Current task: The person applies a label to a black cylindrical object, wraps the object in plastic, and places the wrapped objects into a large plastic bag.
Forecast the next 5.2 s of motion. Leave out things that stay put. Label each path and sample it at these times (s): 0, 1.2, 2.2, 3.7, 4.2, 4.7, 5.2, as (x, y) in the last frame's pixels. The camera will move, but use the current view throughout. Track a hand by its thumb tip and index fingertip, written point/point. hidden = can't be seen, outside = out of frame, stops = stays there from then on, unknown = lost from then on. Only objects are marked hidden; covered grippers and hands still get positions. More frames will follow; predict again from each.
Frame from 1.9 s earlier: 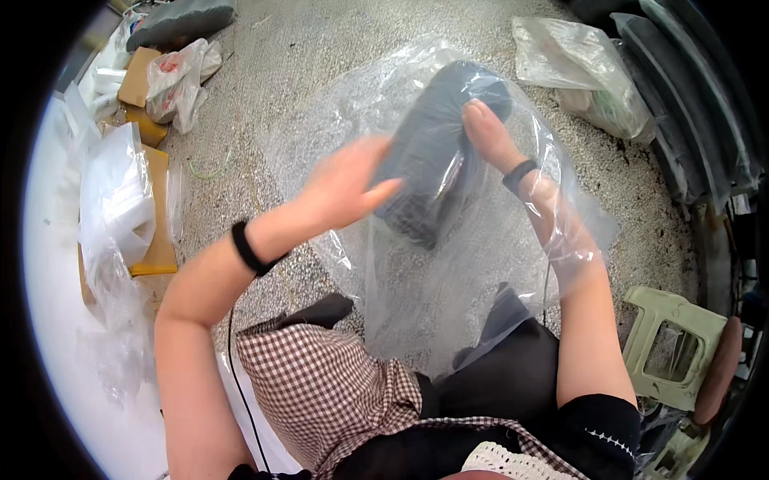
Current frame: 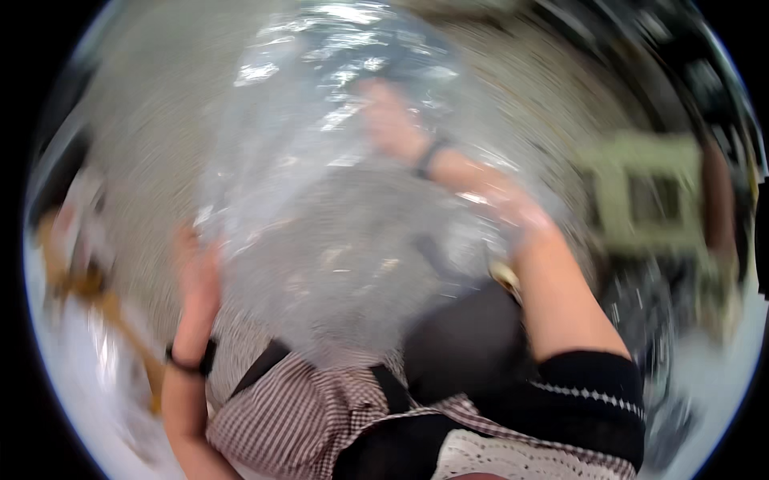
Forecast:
large clear plastic bag: (354, 180) (335, 175) (312, 178) (305, 148) (345, 224) (367, 194) (387, 206)
wrapped black cylindrical roll: (387, 66) (408, 116) stops
wrapped black cylindrical roll: hidden (525, 248) (534, 238) (251, 196) (242, 178) (264, 176) (262, 136)
left hand: (240, 248)/(231, 233) (375, 239)/(373, 236) (333, 156)/(348, 153) (322, 268)/(311, 244) (375, 419)/(372, 403) (429, 255)/(441, 238) (343, 150)/(356, 127)
right hand: (364, 132)/(361, 130) (593, 278)/(600, 278) (557, 305)/(564, 302) (287, 216)/(279, 231) (304, 200)/(299, 182) (336, 165)/(346, 134) (554, 324)/(552, 326)

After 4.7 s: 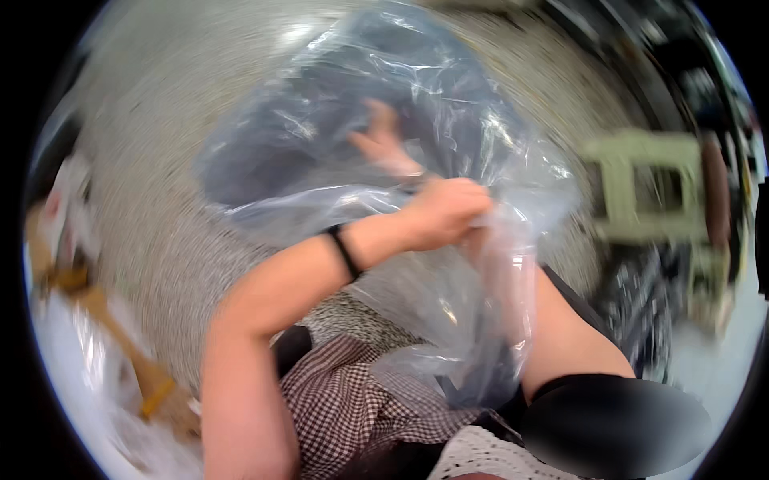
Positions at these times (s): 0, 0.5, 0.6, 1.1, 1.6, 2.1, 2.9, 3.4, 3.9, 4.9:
large clear plastic bag: (396, 168) (409, 186) (413, 183) (449, 198) (407, 164) (444, 200) (383, 157) (376, 148) (358, 188) (361, 202)
wrapped black cylindrical roll: (288, 138) (294, 93) (279, 103) stops
wrapped black cylindrical roll: hidden (634, 285) (634, 285) (607, 294) (525, 280) (529, 294) (349, 208) (342, 203) (327, 177) (293, 150)
left hand: (469, 231)/(484, 213) (372, 122)/(387, 101) (364, 94)/(374, 84) (417, 272)/(442, 214) (406, 242)/(411, 192) (456, 287)/(441, 291) (348, 278)/(333, 254) (274, 235)/(264, 211) (371, 316)/(380, 299) (319, 253)/(310, 217)
right hand: (362, 137)/(376, 107) (571, 311)/(567, 314) (620, 291)/(622, 297) (622, 295)/(620, 307) (519, 282)/(535, 264) (542, 319)/(555, 313) (393, 221)/(374, 224) (380, 215)/(358, 224) (329, 235)/(316, 236) (394, 274)/(366, 248)

